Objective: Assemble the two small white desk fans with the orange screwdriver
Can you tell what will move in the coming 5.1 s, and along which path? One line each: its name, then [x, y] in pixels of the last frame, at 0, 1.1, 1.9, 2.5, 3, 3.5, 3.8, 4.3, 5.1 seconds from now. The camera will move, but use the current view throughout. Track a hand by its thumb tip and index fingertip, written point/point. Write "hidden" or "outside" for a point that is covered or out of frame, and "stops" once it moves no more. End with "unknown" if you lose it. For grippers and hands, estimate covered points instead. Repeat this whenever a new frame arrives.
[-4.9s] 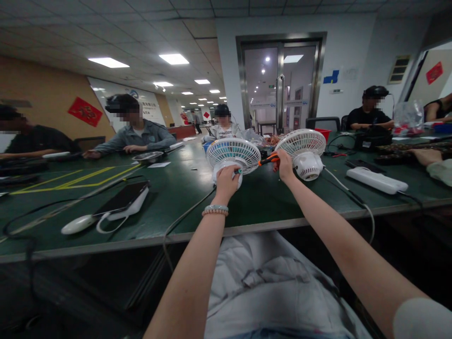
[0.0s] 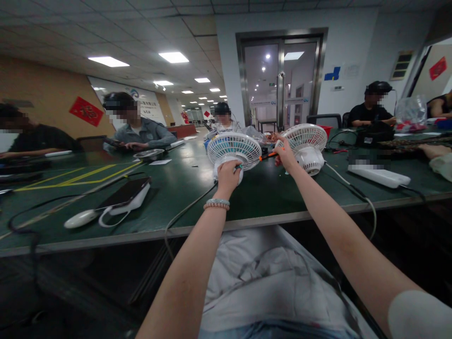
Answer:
orange and black screwdriver: hidden [271, 152] [272, 151] [271, 160] [273, 183] stops
small teal fan knob: [238, 167] [239, 166] hidden hidden [239, 167] [238, 167] [227, 169] hidden hidden
left hand: [239, 169]/[242, 164] [240, 169]/[244, 163] [241, 169]/[245, 165] [240, 169]/[245, 166] [240, 169]/[243, 162] [241, 171]/[242, 163] [230, 167]/[224, 157] [217, 165]/[213, 175] [227, 164]/[205, 161]

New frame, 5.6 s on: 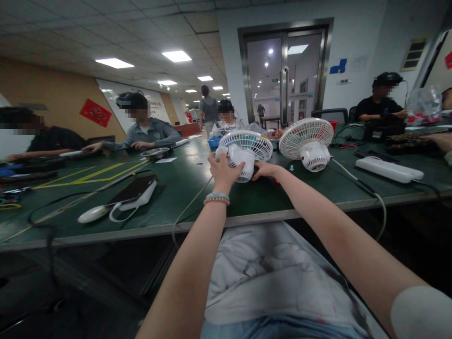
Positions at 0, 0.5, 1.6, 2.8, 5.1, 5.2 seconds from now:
white desk fan with blue blades: [244, 154] [239, 155] [236, 154] [225, 151] stops
left hand: [243, 164]/[228, 157] [232, 161]/[222, 159] [219, 165]/[219, 168] [263, 176]/[265, 170] unknown
right hand: [253, 180]/[246, 169] [251, 175]/[248, 167] [248, 170]/[246, 168] [267, 171]/[263, 173] [299, 143]/[296, 143] [301, 143]/[297, 143]

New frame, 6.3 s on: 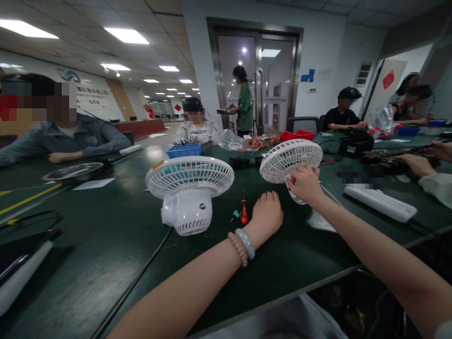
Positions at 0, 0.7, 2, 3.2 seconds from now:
left hand: [279, 209]/[276, 195] [279, 200]/[278, 198] [284, 191]/[287, 190] [287, 191]/[292, 188]

